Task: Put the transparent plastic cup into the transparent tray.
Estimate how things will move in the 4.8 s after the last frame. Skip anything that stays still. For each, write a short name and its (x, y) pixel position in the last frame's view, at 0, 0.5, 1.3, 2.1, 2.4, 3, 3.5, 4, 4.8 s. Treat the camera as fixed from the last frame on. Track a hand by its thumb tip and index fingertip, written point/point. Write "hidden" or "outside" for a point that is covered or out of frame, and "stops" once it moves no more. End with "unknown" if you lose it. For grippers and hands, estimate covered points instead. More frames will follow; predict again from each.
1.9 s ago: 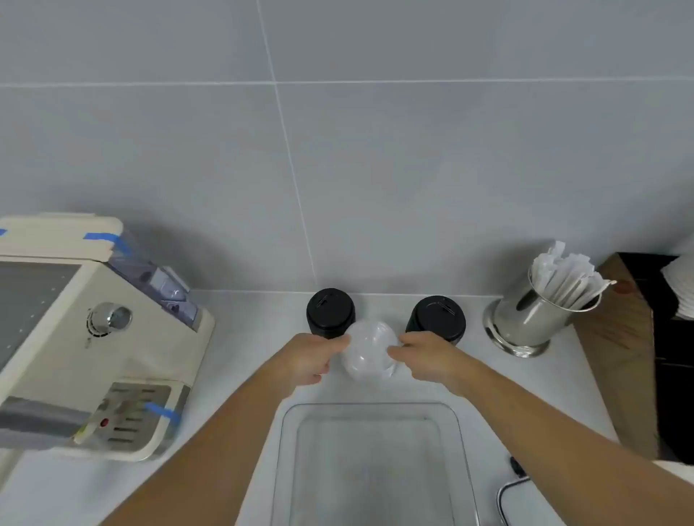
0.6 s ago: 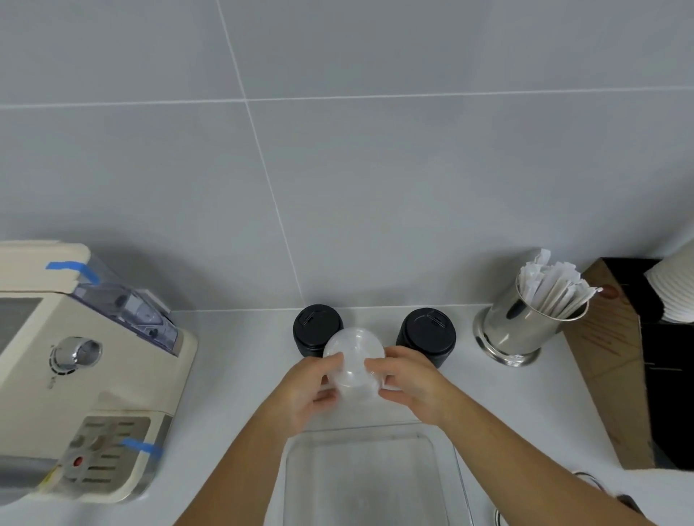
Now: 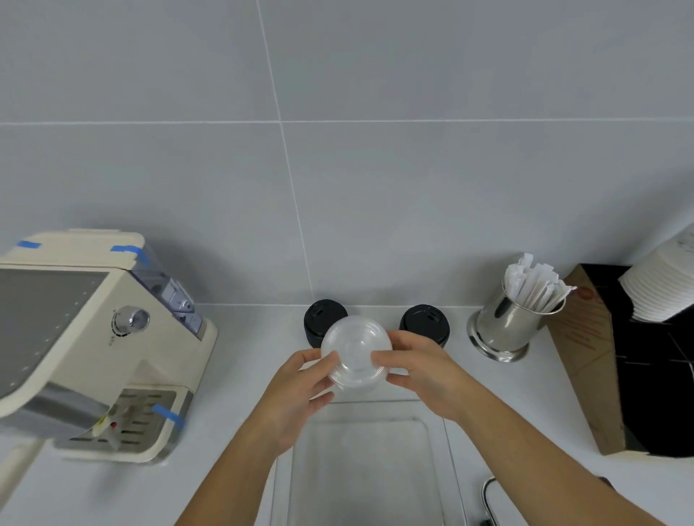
transparent plastic cup: (356, 351) (358, 420) (358, 455) (356, 451) (355, 450) (319, 442) (320, 446) (331, 453) (331, 453)
left hand: (338, 355)/(336, 357) (340, 438)/(333, 425) (340, 469)/(341, 458) (279, 487)/(279, 469) (274, 507)/(272, 488) (275, 512)/(284, 500) (276, 515)/(285, 502) (274, 522)/(285, 510) (247, 426)/(252, 421)
right hand: (369, 360)/(366, 342) (373, 437)/(365, 407) (366, 468)/(360, 446) (370, 462)/(369, 426) (365, 472)/(360, 435) (335, 455)/(327, 441) (340, 447)/(335, 452) (371, 444)/(360, 455) (420, 373)/(400, 382)

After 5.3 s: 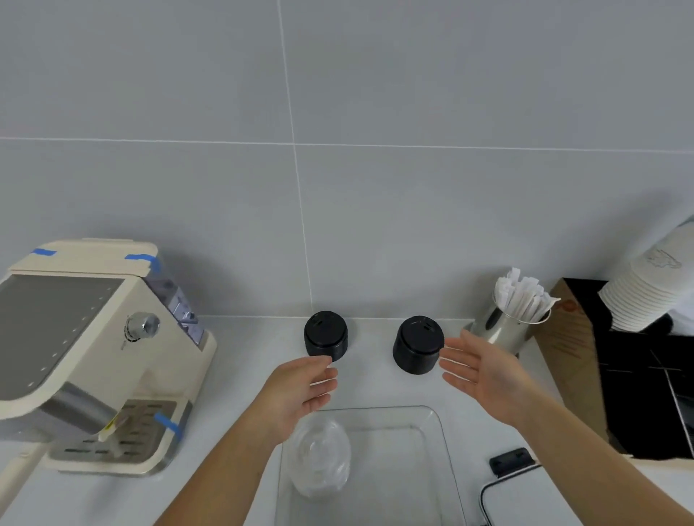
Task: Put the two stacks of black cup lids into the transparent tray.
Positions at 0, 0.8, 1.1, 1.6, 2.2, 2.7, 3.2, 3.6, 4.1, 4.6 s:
taller stack of black cup lids: (418, 345) (420, 342) (419, 340) (421, 342) (424, 326) (418, 343) (382, 395) (375, 424) (376, 455) (384, 465)
left hand: (329, 363)/(330, 364) (414, 332)/(402, 357) (413, 334)/(414, 346) (420, 333)/(410, 339) (428, 321)/(404, 316) (407, 345)/(382, 328) (352, 409)/(374, 388) (352, 433)/(369, 416) (363, 459)/(369, 448) (374, 471)/(384, 459)
right hand: (459, 335)/(442, 345) (432, 332)/(443, 326) (428, 333)/(429, 326) (431, 339)/(432, 336) (436, 331)/(439, 315) (442, 347)/(435, 330) (419, 398)/(402, 383) (423, 435)/(414, 408) (408, 486)/(404, 443) (424, 486)/(403, 459)

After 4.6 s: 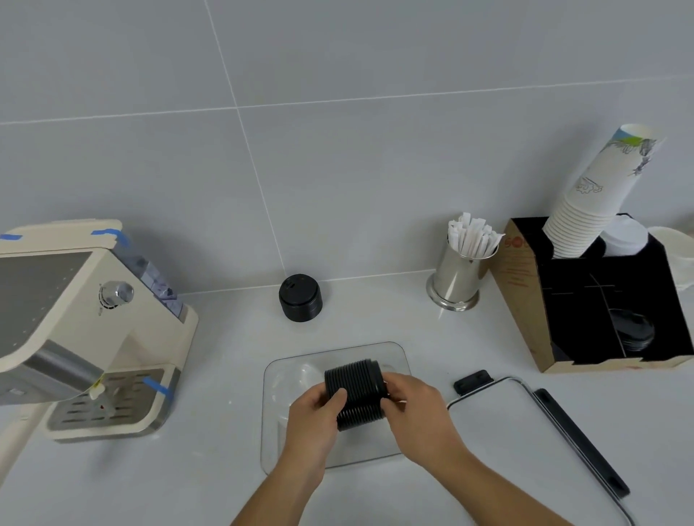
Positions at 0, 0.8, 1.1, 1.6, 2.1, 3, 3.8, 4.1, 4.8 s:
taller stack of black cup lids: (356, 393) (366, 383) (378, 381) stops
left hand: (343, 394)/(351, 384) (353, 396)/(363, 378) (365, 394)/(375, 377) (368, 394)/(375, 378) (361, 394)/(369, 376) (277, 383)/(283, 380) (249, 326)/(254, 327) (261, 312)/(266, 314) (286, 293)/(289, 293)
right hand: (387, 401)/(368, 382) (392, 389)/(385, 365) (430, 395)/(432, 395) (421, 396)/(406, 399) (420, 394)/(431, 388) (386, 355)/(383, 349) (339, 294)/(335, 295) (331, 288)/(329, 290) (310, 286)/(305, 283)

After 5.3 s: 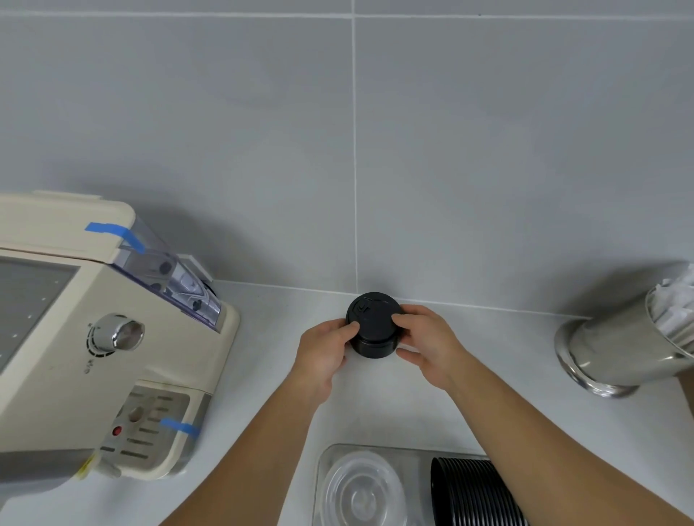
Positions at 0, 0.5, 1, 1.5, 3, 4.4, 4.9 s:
shorter stack of black cup lids: (374, 324) (377, 321) (396, 335) (496, 497) outside outside outside
left hand: (357, 326)/(359, 322) (355, 330)/(354, 323) (359, 363)/(353, 339) outside/(390, 430) outside outside outside
right hand: (393, 322)/(389, 312) (400, 319)/(396, 308) (439, 343)/(429, 313) outside/(572, 473) outside outside outside

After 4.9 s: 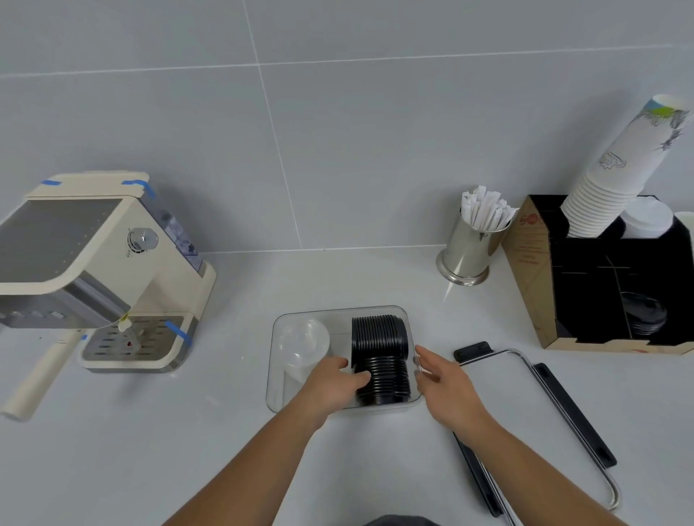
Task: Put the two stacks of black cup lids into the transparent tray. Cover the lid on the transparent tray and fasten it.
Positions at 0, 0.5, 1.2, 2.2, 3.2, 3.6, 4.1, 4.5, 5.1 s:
left hand: (377, 374)/(344, 360) (386, 372)/(371, 379) (353, 333)/(370, 345) (355, 329)/(373, 349) (285, 349)/(272, 344) (286, 358)/(280, 355) (288, 356)/(282, 355) (263, 348)/(264, 348) (322, 376)/(333, 375)
right hand: (421, 377)/(414, 348) (419, 381)/(417, 354) (385, 349)/(387, 320) (384, 355)/(389, 342) (315, 353)/(307, 337) (320, 358)/(306, 330) (318, 355)/(302, 333) (328, 355)/(327, 363) (416, 339)/(402, 336)

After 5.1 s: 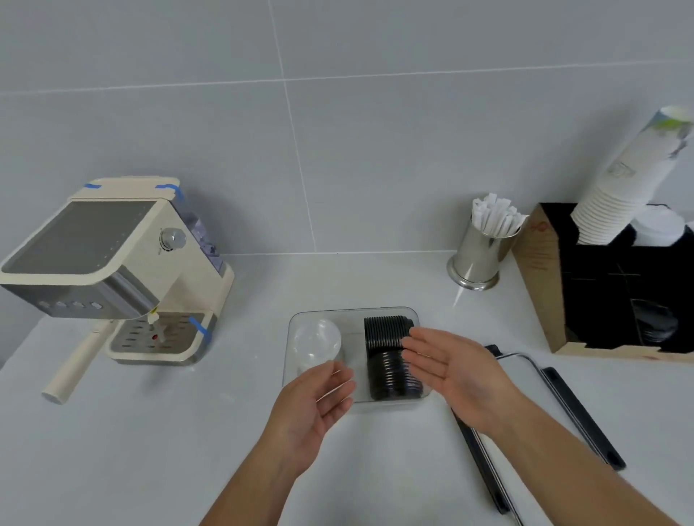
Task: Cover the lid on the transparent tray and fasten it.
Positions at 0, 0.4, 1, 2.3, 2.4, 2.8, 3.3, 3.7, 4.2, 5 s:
clear tray lid with black latches: (534, 434) (534, 434) (534, 434) (544, 441) (545, 438) (517, 407) (453, 350) (398, 317) (356, 271) (311, 243)
left hand: (335, 368)/(345, 368) (434, 401)/(442, 404) (471, 440)/(474, 443) (489, 460)/(500, 450) (492, 454)/(503, 444) (463, 422)/(477, 405) (375, 371)/(391, 353) (315, 348)/(300, 327) (360, 284)/(353, 271) (328, 261)/(316, 246)
right hand: (425, 335)/(412, 333) (545, 357)/(524, 356) (632, 425)/(615, 419) (622, 438)/(628, 449) (621, 431)/(623, 440) (599, 396)/(597, 406) (520, 332)/(512, 337) (445, 293)/(440, 291) (390, 258)/(390, 267) (355, 319)/(344, 266)

